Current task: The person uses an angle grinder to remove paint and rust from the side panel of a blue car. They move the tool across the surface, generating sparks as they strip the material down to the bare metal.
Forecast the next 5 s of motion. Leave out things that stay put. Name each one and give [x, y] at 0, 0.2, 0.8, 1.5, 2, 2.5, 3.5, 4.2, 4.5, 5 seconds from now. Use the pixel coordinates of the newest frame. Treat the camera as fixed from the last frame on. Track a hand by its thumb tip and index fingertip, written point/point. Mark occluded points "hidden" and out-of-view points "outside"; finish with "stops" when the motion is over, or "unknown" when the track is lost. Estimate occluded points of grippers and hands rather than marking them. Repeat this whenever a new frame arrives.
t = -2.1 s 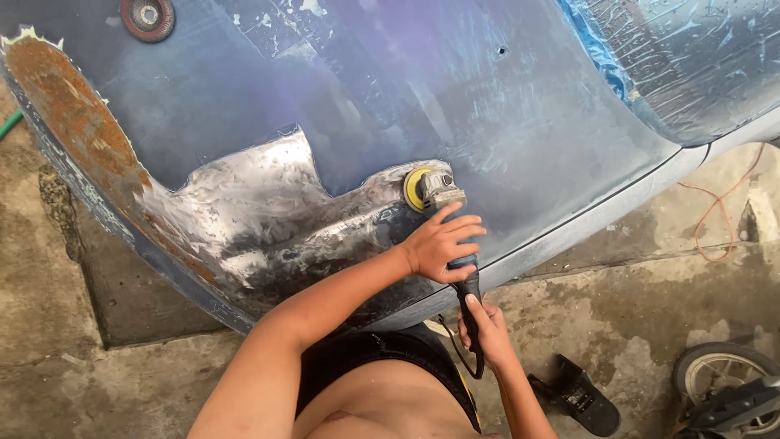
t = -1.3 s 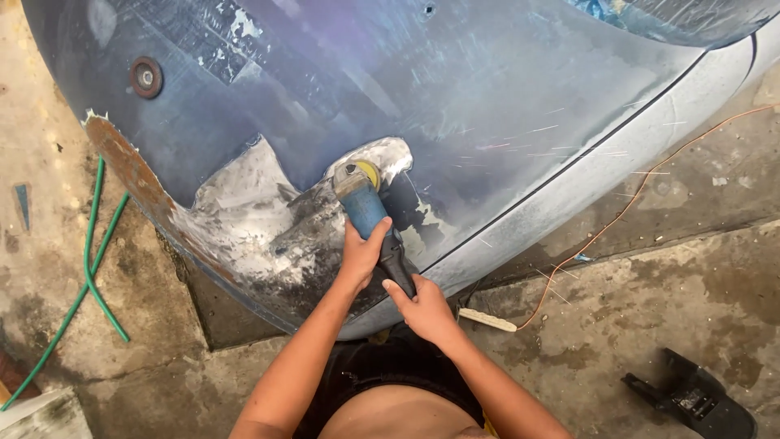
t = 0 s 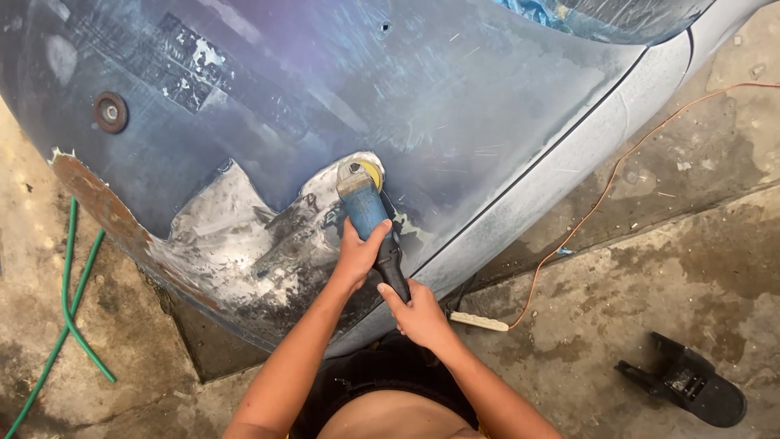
blue angle grinder with yellow disc: [369, 216] [369, 214] [360, 222] [371, 219] [370, 217] [355, 226] [364, 215] [351, 212] stops
left hand: [394, 218]/[359, 212] [396, 214]/[359, 209] [387, 221]/[349, 217] [397, 222]/[358, 210] [395, 222]/[350, 210] [383, 229]/[355, 225] [362, 210]/[362, 217] [354, 211]/[364, 214] stops
right hand: [383, 287]/[390, 306] [385, 283]/[392, 303] [378, 291]/[387, 309] [376, 286]/[384, 310] [381, 282]/[384, 301] [378, 290]/[386, 308] [394, 271]/[393, 303] [372, 271]/[376, 305] stops

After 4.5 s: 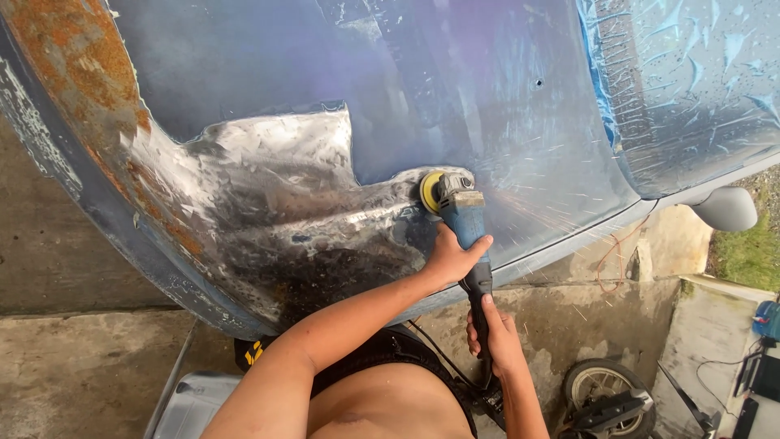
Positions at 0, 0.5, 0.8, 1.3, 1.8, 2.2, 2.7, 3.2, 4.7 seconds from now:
blue angle grinder with yellow disc: [468, 228] [465, 229] [458, 231] [416, 270] [480, 261] [472, 263] [481, 256] [461, 269] [446, 279]
left hand: [490, 237]/[455, 232] [487, 237]/[453, 232] [478, 238]/[444, 233] [453, 281]/[407, 267] [492, 257]/[438, 241] [480, 260]/[428, 245] [497, 260]/[438, 230] [478, 271]/[424, 247] [464, 278]/[406, 256]
right hand: [485, 295]/[468, 325] [483, 295]/[468, 325] [476, 296]/[464, 326] [438, 330]/[432, 353] [490, 336]/[486, 362] [485, 343]/[480, 370] [473, 328]/[460, 346] [461, 347]/[446, 356] [454, 358]/[441, 368]

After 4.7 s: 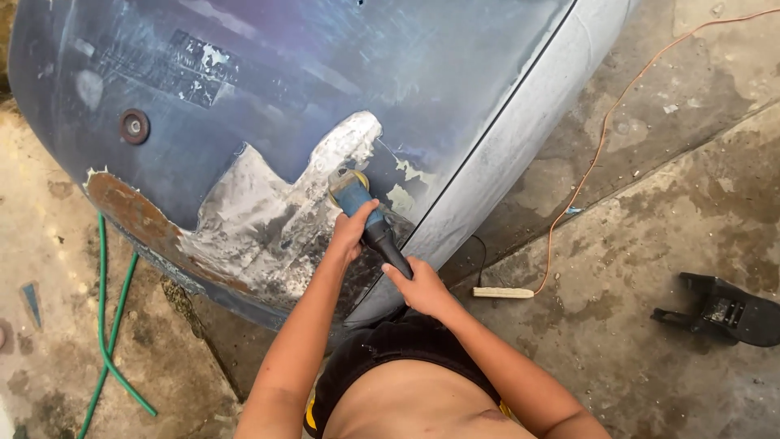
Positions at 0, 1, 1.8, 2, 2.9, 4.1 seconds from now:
blue angle grinder with yellow disc: [360, 207] [360, 172] [366, 169] [371, 168] [330, 182] [323, 184]
left hand: [379, 198]/[354, 213] [373, 166]/[350, 192] [383, 155]/[357, 182] [395, 158]/[369, 179] [345, 204]/[322, 174] [330, 208]/[314, 177]
right hand: [388, 265]/[394, 280] [387, 224]/[391, 243] [395, 223]/[402, 242] [404, 228]/[410, 244] [295, 244]/[295, 263] [269, 236]/[272, 249]

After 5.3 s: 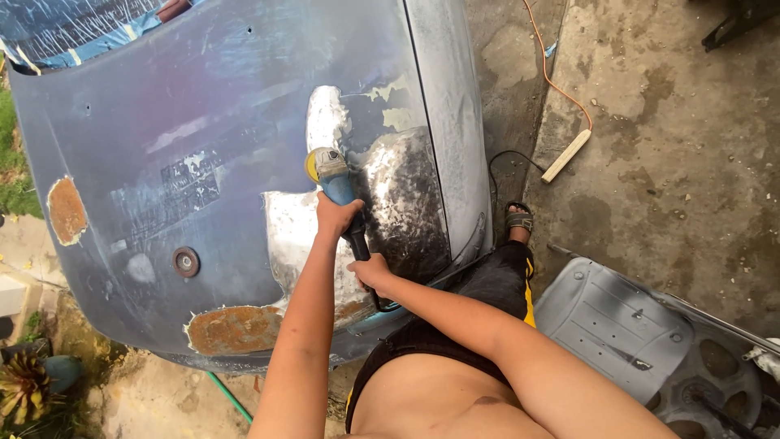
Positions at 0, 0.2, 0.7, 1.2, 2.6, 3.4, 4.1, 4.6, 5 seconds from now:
blue angle grinder with yellow disc: [340, 194] [347, 204] [339, 171] [334, 171] [357, 191] [347, 201] [345, 206] [357, 197] [356, 193]
left hand: [364, 202]/[332, 195] [369, 215]/[338, 206] [365, 177]/[319, 172] [360, 183]/[311, 168] [381, 203]/[334, 190] [373, 209]/[326, 200] [370, 217]/[324, 207] [381, 209]/[337, 194] [381, 204]/[335, 189]
right hand: [349, 266]/[354, 274] [354, 278]/[361, 288] [360, 241]/[364, 248] [354, 243]/[357, 247] [374, 264]/[377, 270] [364, 272]/[368, 279] [366, 275]/[371, 281] [366, 269]/[371, 277] [371, 264]/[376, 271]

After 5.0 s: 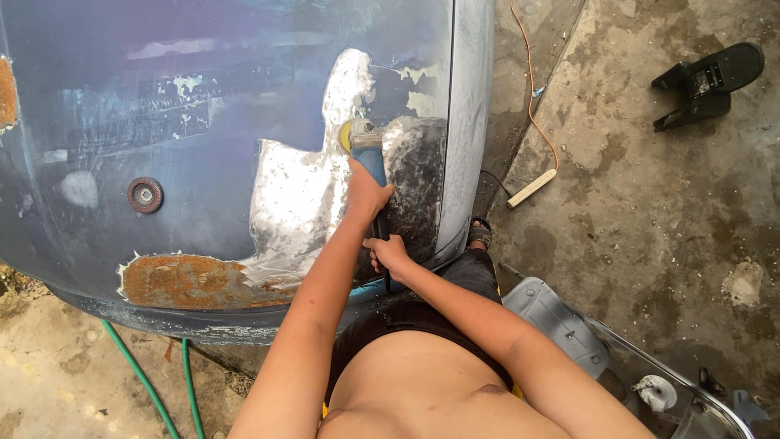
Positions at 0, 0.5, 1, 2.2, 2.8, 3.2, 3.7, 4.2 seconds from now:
blue angle grinder with yellow disc: [370, 168] [369, 170] [355, 177] [349, 176] [346, 166] [345, 155] stops
left hand: [393, 186]/[349, 160] [390, 190]/[348, 165] [379, 192]/[330, 172] [374, 194]/[325, 170] [372, 187]/[322, 160] [371, 176]/[322, 149] [373, 174]/[324, 146] [374, 173]/[326, 144]
right hand: [366, 242]/[371, 249] [364, 247]/[369, 254] [357, 249]/[361, 255] [352, 251]/[356, 254] [347, 242]/[351, 248] [344, 231]/[347, 237] stops

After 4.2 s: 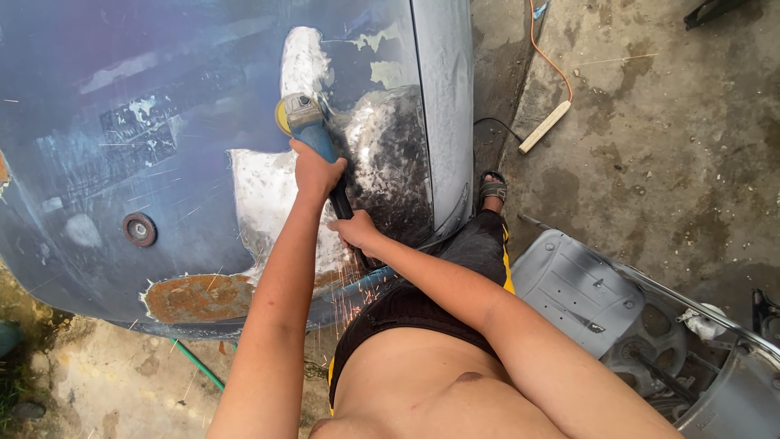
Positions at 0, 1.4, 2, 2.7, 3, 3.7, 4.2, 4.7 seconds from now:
blue angle grinder with yellow disc: [317, 145] [332, 159] [373, 218] [366, 164] [380, 202] [372, 184] [364, 167] [354, 171]
left hand: [347, 163]/[290, 143] [367, 172]/[311, 158] [401, 244]/[386, 207] [402, 191]/[378, 153] [413, 223]/[385, 191] [409, 203]/[380, 173] [403, 183]/[374, 154] [386, 198]/[369, 163]
right hand: [332, 224]/[336, 230] [353, 235]/[363, 239] [429, 254]/[437, 256] [425, 201]/[438, 199] [442, 227]/[453, 225] [432, 205]/[443, 207] [428, 188]/[437, 190] [405, 215]/[409, 215]

